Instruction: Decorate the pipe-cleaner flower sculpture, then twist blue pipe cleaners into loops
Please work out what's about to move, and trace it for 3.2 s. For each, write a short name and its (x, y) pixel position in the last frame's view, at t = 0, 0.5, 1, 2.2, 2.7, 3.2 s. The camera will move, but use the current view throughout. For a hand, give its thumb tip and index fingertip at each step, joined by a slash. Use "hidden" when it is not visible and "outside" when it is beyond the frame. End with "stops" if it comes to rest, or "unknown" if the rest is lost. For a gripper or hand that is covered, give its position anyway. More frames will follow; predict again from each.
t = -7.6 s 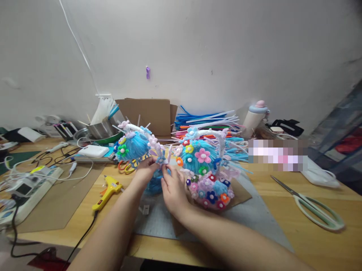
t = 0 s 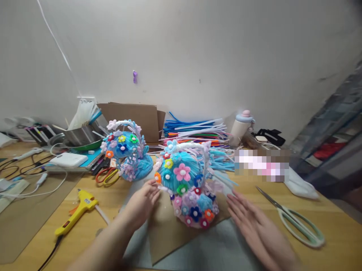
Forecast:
pipe-cleaner flower sculpture with pink base: (189, 184) (184, 179) (182, 176) (182, 193) (182, 179) (179, 175)
left hand: (157, 186)/(162, 176) (168, 177)/(171, 175) (163, 188)/(165, 185) (176, 232)/(175, 208) (170, 211)/(159, 191) (149, 192)/(140, 176)
right hand: (244, 201)/(234, 192) (222, 200)/(219, 188) (210, 178)/(207, 172) (169, 159)/(167, 155) unknown

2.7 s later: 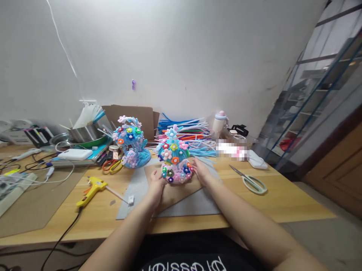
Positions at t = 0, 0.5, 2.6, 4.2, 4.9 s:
pipe-cleaner flower sculpture with pink base: (175, 158) (172, 157) (168, 154) (177, 155) (175, 156)
left hand: (167, 180)/(158, 169) (152, 166)/(144, 157) (151, 164)/(152, 163) (175, 137)/(180, 130) (169, 136)/(174, 131)

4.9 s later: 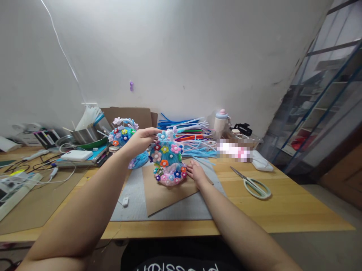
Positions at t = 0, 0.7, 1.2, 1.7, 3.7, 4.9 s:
pipe-cleaner flower sculpture with pink base: (169, 158) (168, 157) (167, 157) (168, 157) (172, 159) (161, 156)
yellow hot glue gun: (92, 186) (92, 186) (92, 186) (92, 186) (109, 184) (100, 184)
small white battery box: (126, 202) (126, 202) (126, 202) (126, 202) (126, 202) (117, 214)
left hand: (158, 138)/(165, 133) (147, 138)/(154, 128) (146, 164)/(146, 154) (154, 138)/(156, 133) (109, 191)/(105, 197) (118, 214)/(117, 208)
right hand: (190, 160)/(188, 160) (190, 160)/(188, 160) (191, 160)/(188, 160) (188, 161)/(188, 160) (181, 170)/(184, 163) (173, 187)/(170, 179)

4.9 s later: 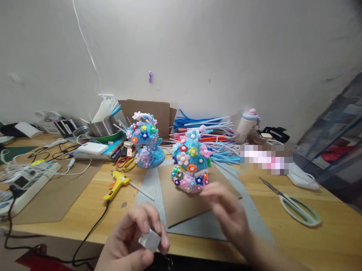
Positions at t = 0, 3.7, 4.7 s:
pipe-cleaner flower sculpture with pink base: (191, 161) (199, 157) (122, 163)
small white battery box: (150, 240) (224, 208) (224, 208)
left hand: (157, 248)/(153, 235) (187, 176)/(187, 174) (130, 194)/(133, 190)
right hand: (209, 202)/(204, 191) (216, 164)/(211, 158) (213, 168)/(210, 167)

